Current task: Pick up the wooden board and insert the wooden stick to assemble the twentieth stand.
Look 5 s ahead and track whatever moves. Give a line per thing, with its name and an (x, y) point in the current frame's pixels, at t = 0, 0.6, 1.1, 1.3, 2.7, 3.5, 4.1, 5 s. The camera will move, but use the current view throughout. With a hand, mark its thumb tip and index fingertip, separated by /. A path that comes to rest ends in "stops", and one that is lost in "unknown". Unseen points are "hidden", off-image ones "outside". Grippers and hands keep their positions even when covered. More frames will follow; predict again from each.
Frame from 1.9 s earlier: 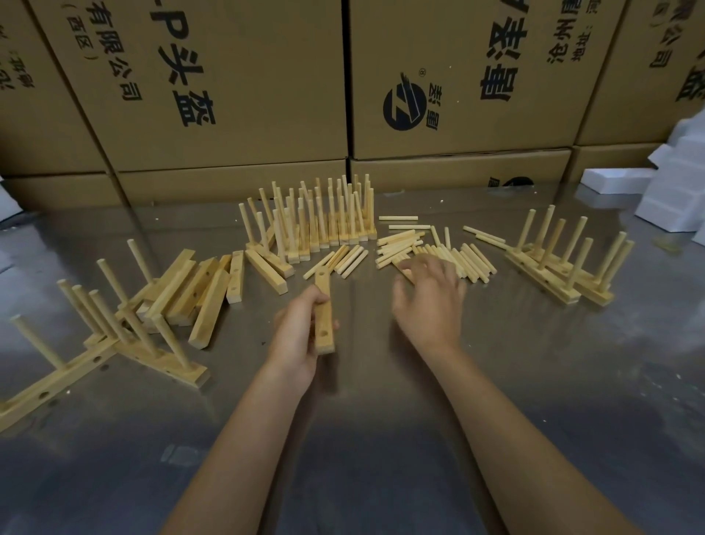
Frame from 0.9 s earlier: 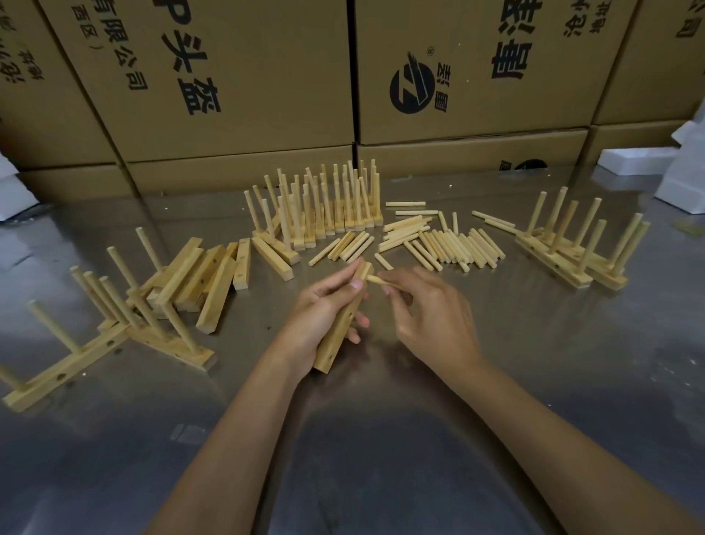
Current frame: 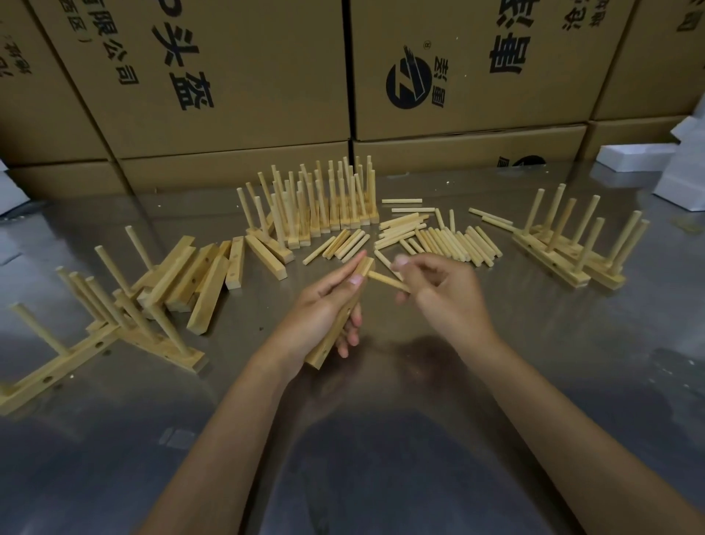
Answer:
wooden board with three holes: (339, 313) (301, 304) (317, 306) (323, 308) (333, 312) (337, 311) (341, 299) (295, 296)
round wooden stick: (392, 282) (325, 247) (359, 253) (366, 255) (371, 255) (366, 245) (324, 251) (281, 237)
round wooden stick: (387, 264) (358, 302) (356, 304) (349, 297) (371, 292) (374, 283) (348, 264) (298, 257)
left hand: (360, 278)/(368, 250) (295, 265)/(322, 277) (320, 262)/(345, 277) (329, 265)/(353, 281) (330, 268)/(355, 282) (333, 259)/(349, 276) (310, 287)/(316, 285) (283, 268)/(310, 276)
right hand: (399, 259)/(391, 268) (385, 300)/(376, 299) (373, 309)/(363, 310) (351, 302)/(346, 294) (371, 288)/(377, 293) (363, 281)/(381, 260) (354, 316)/(368, 330) (350, 260)/(344, 257)

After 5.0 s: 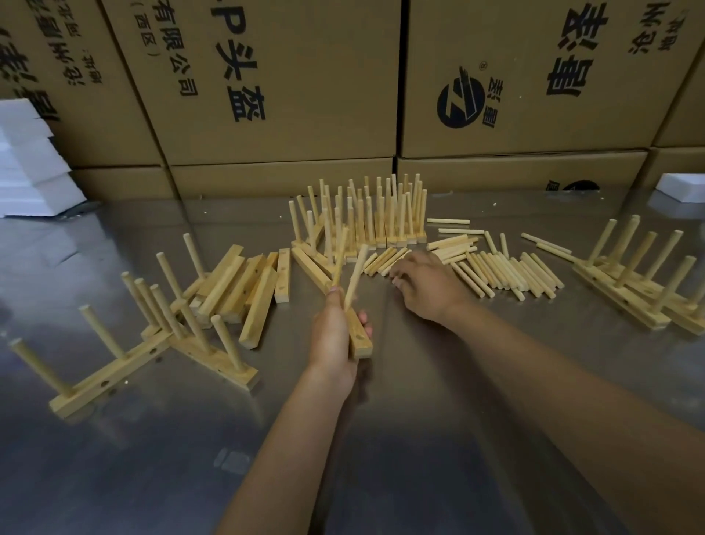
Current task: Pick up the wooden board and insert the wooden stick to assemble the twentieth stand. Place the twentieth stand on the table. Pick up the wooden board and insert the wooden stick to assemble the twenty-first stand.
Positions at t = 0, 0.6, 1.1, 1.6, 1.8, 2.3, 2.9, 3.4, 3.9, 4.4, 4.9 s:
wooden board with three holes: (350, 318) (364, 326) (388, 329) (392, 328) (392, 326) (366, 322) (356, 307) (314, 266) stops
wooden board with three holes: (319, 260) (319, 260) (319, 260) (319, 260) (319, 260) (319, 260) (319, 260) (309, 266) (297, 273) (335, 283) (354, 318)
wooden board with three holes: (312, 269) (312, 269) (312, 269) (312, 269) (312, 269) (312, 269) (312, 269) (300, 274) (285, 279) (294, 290) (294, 290)
round wooden stick: (340, 256) (366, 253) (418, 270) (434, 280) (434, 277) (379, 251) (338, 258) (297, 226) stops
round wooden stick: (356, 277) (379, 280) (429, 312) (435, 326) (436, 321) (399, 286) (358, 273) (311, 239) stops
round wooden stick: hidden (414, 357) (414, 373) (422, 378) (431, 371) (411, 329) (378, 298) (326, 250) stops
left hand: (336, 287)/(362, 296) (349, 282)/(371, 292) (386, 286)/(403, 305) (401, 289)/(411, 307) (398, 285)/(414, 301) (352, 273)/(369, 278) (318, 292)/(324, 280) (314, 295)/(303, 277) (312, 283)/(311, 291) (314, 287)/(306, 290) (332, 285)/(349, 289)
right hand: (400, 281)/(393, 277) (424, 361)/(412, 355) (422, 378)/(404, 371) (419, 376)/(406, 382) (410, 372)/(397, 362) (416, 352)/(420, 349) (368, 324)/(388, 334) (319, 283)/(341, 295) (322, 286)/(325, 298) (378, 292)/(373, 316) (414, 349)/(415, 343)

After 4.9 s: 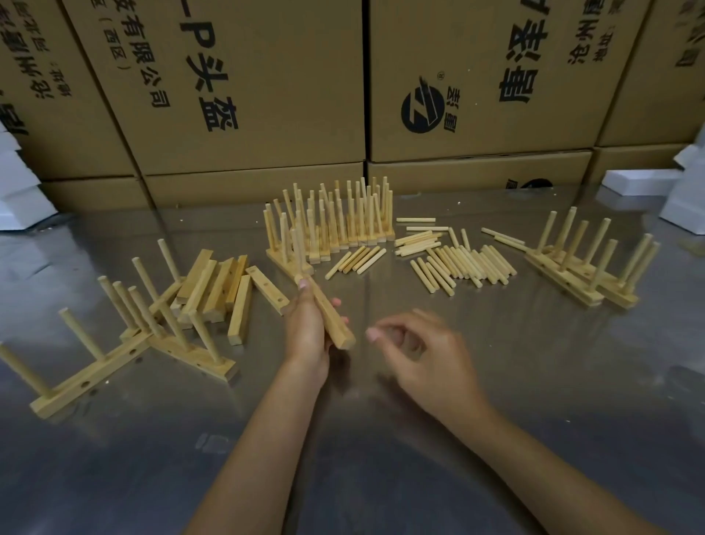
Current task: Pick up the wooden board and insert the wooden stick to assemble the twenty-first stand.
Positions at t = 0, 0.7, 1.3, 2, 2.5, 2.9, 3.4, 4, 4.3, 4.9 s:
wooden board with three holes: (327, 312) (348, 326) (355, 333) (378, 344) (385, 346) (372, 339) (349, 324) (353, 324) (357, 328) (364, 333)
round wooden stick: (423, 276) (412, 285) (413, 292) (435, 318) (436, 315) (417, 285) (366, 263) (372, 263) (382, 267) (398, 279)
round wooden stick: hidden hidden hidden hidden hidden hidden (433, 279) (403, 287) (396, 298) (401, 304)
round wooden stick: hidden hidden hidden hidden hidden hidden (423, 277) (416, 396) (416, 396) hidden
left hand: (303, 280)/(320, 284) (344, 287)/(373, 291) (368, 289)/(379, 281) (406, 304)/(417, 288) (407, 298)/(424, 294) (386, 298)/(399, 315) (356, 290)/(377, 295) (354, 290)/(372, 299) (359, 289)/(376, 306) (359, 293)/(375, 295)
right hand: (375, 331)/(377, 326) (431, 295)/(427, 292) (437, 300)/(428, 293) (428, 306)/(420, 328) (437, 299)/(421, 312) (426, 306)/(415, 292) (448, 289)/(456, 291) (434, 276)/(435, 275) (409, 291)/(408, 285) (398, 297)/(399, 304)

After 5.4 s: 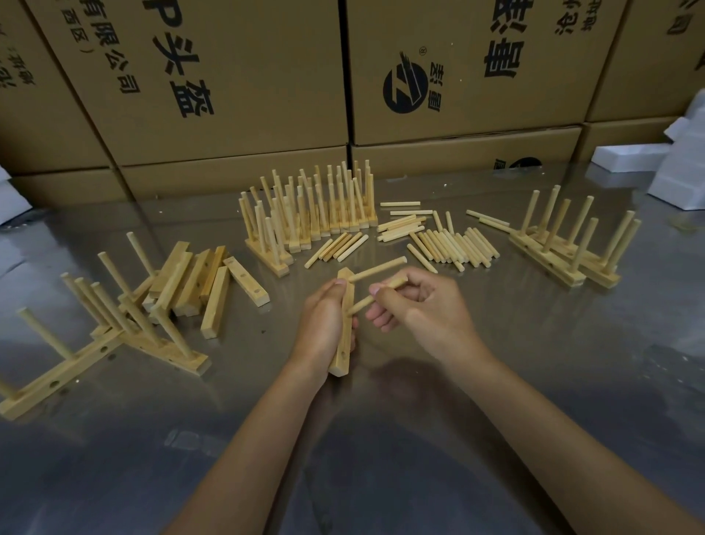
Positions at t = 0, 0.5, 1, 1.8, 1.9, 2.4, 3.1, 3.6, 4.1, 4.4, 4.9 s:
wooden board with three holes: (343, 322) (340, 319) (343, 322) (343, 318) (343, 317) (311, 304) (308, 304) stops
round wooden stick: (378, 268) (380, 271) (379, 274) (382, 270) (380, 266) (322, 238) (311, 240) (315, 243) (311, 242) stops
round wooden stick: (378, 296) (370, 306) (364, 309) (373, 308) (377, 301) (318, 264) (316, 261) (323, 268) (318, 265) (314, 264) hidden
round wooden stick: (422, 258) (422, 258) (422, 258) (422, 258) (422, 258) (418, 257) (323, 307) (321, 312) (316, 299) (316, 285) (304, 321)
left hand: (337, 282)/(353, 282) (337, 276)/(353, 282) (344, 279)/(360, 281) (341, 276)/(353, 272) (339, 277)/(351, 274) (310, 282)/(333, 277) (303, 278)/(321, 276) (304, 274)/(326, 275) (306, 277)/(335, 274) (303, 279)/(322, 281) (306, 279)/(321, 281)
right hand: (372, 291)/(372, 295) (375, 307)/(375, 313) (385, 309)/(378, 315) (376, 302)/(376, 315) (372, 300)/(367, 291) (425, 264)/(435, 263) (347, 295)/(326, 303) (339, 287)/(317, 296) (322, 297)/(314, 289) (328, 298)/(322, 307) (315, 306)/(305, 312)

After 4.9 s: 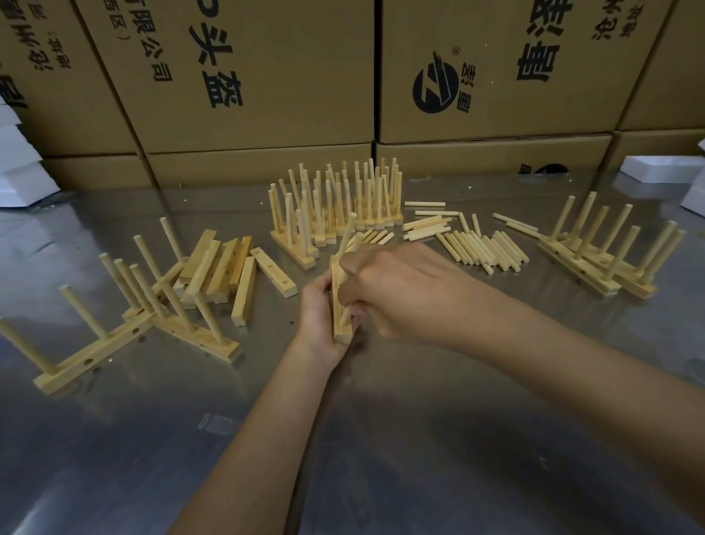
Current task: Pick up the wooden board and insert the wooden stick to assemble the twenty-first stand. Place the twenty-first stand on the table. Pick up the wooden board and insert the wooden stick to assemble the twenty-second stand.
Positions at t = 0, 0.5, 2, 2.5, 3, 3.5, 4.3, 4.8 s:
wooden board with three holes: (340, 300) (334, 308) (296, 254) (296, 245) stops
wooden board with three holes: (274, 271) (274, 271) (274, 271) (274, 271) (273, 272) (312, 291) (345, 293) (377, 307)
round wooden stick: (347, 235) (340, 231) (269, 222) (261, 217) stops
round wooden stick: (347, 312) hidden (316, 233) (320, 218) stops
round wooden stick: hidden hidden (380, 243) (380, 243) (380, 243) (380, 243) (397, 269) (435, 292)
left hand: (338, 273)/(354, 275) (335, 283)/(356, 288) (315, 269)/(301, 255) (317, 274)/(310, 255) (313, 286)/(294, 265) (320, 293)/(309, 297) (364, 281)/(355, 230) (402, 275)/(413, 253)
right hand: (355, 299)/(344, 304) (344, 307)/(354, 301) (313, 261)/(328, 264) (313, 253)/(328, 267) (342, 286)/(346, 305) (408, 271)/(399, 240) (395, 272)/(393, 268) (430, 293)/(421, 281)

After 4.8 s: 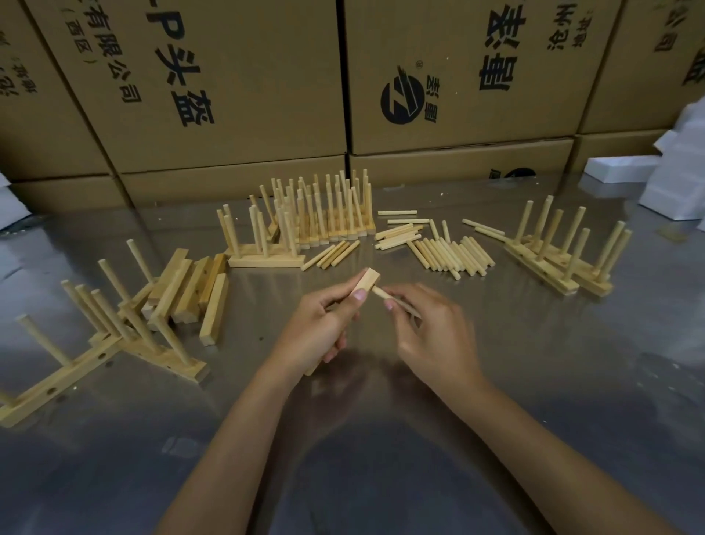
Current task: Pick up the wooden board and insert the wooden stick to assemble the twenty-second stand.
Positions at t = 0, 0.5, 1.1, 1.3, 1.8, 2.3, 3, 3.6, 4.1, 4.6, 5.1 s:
wooden board with three holes: (343, 319) (352, 328) (347, 332) (331, 322) (325, 314) (316, 312) (341, 312) (350, 318) (351, 316) (359, 321) (339, 318)
round wooden stick: (397, 301) (404, 305) (398, 309) (382, 288) (371, 275) (358, 268) (391, 265) (403, 278) (407, 276) (416, 291) (378, 272)
round wooden stick: hidden hidden hidden hidden (455, 258) (465, 269) (363, 308) (368, 319) (370, 314) (377, 324) (380, 308)
left hand: (363, 287)/(371, 265) (374, 295)/(383, 273) (368, 299)/(376, 275) (341, 285)/(344, 272) (333, 277)/(335, 268) (321, 276)/(324, 268) (341, 278)/(352, 267) (353, 284)/(359, 269) (355, 281)/(363, 269) (366, 288)/(372, 266) (333, 281)/(335, 268)
right hand: (392, 303)/(383, 291) (400, 305)/(394, 304) (397, 284)/(394, 293) (451, 267)/(456, 260) (442, 262)/(454, 267) (485, 221)/(491, 233) (375, 316)/(363, 314) (388, 334)/(368, 325) (393, 342)/(378, 328) (383, 328)/(376, 349) (376, 300)/(383, 304)

